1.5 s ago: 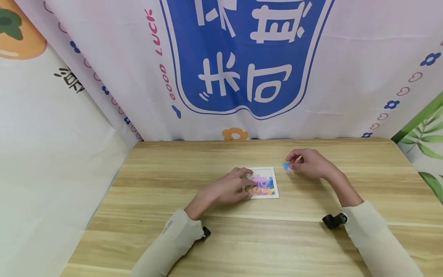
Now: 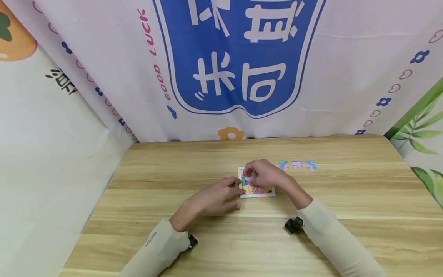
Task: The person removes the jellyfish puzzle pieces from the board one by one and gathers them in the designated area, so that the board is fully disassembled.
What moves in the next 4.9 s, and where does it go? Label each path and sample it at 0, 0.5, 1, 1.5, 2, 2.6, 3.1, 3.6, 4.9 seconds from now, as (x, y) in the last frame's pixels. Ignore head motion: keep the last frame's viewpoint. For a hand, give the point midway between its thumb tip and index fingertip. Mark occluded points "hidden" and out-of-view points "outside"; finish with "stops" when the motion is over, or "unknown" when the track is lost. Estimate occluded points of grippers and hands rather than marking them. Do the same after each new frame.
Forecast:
green and purple puzzle piece: (246, 181) (247, 180) (246, 180) (249, 179) (259, 178) (271, 177) (280, 176) (285, 175) (286, 175)
right hand: (242, 180) (243, 180) (241, 177) (243, 175) (253, 175) (265, 173) (273, 172) (278, 171) (280, 174)

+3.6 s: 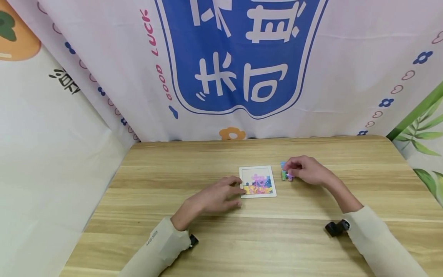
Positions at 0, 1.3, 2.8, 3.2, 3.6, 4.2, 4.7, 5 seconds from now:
left hand: (238, 197) (238, 197) (245, 195) stops
right hand: (279, 171) (281, 174) (259, 175) (255, 176) (253, 179) (253, 178) (252, 176) (252, 175)

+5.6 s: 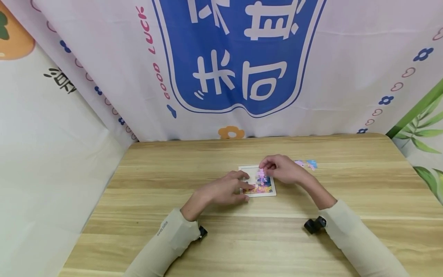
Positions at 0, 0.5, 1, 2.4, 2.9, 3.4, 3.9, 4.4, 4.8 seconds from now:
pink jellyfish tentacle puzzle piece: (262, 177) (271, 176) (280, 176) (302, 173) (300, 174) (300, 175) (300, 178) (300, 178) hidden
right hand: (257, 171) (265, 170) (273, 170) (295, 168) (294, 170) (295, 173) (290, 171) (281, 171) (273, 172)

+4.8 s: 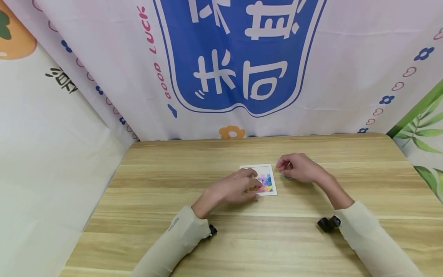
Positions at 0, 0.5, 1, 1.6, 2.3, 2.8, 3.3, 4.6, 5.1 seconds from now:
dark blue and pink puzzle piece: (267, 178) (267, 178) (266, 179) (265, 179) (266, 178) (268, 177) (278, 176) (302, 174) (310, 174)
right hand: (274, 171) (266, 174) (262, 178) (262, 178) (261, 176) (263, 173) (273, 172) (295, 169) (304, 169)

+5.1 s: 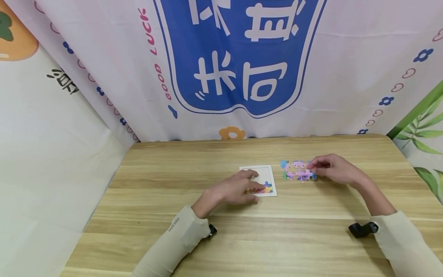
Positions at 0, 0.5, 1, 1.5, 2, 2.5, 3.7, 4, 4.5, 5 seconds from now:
left hand: (255, 193) (256, 193) (255, 193) (255, 193) (256, 193) (255, 193) (235, 200) (234, 201) unknown
right hand: (304, 170) (308, 171) (309, 172) (310, 174) (310, 173) (301, 170) (278, 174) (272, 176) (261, 177) (253, 181)

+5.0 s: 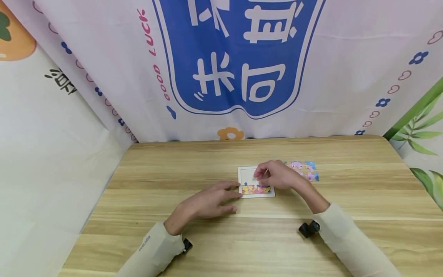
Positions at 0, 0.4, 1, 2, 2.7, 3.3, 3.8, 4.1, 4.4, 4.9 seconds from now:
yellow and orange corner puzzle piece: (246, 189) (246, 189) (246, 189) (246, 188) (254, 186) (270, 186) (282, 185) (287, 185) (291, 186) (289, 190)
right hand: (252, 181) (246, 185) (243, 189) (242, 185) (248, 180) (265, 179) (274, 179) (279, 179) (283, 180) (282, 185)

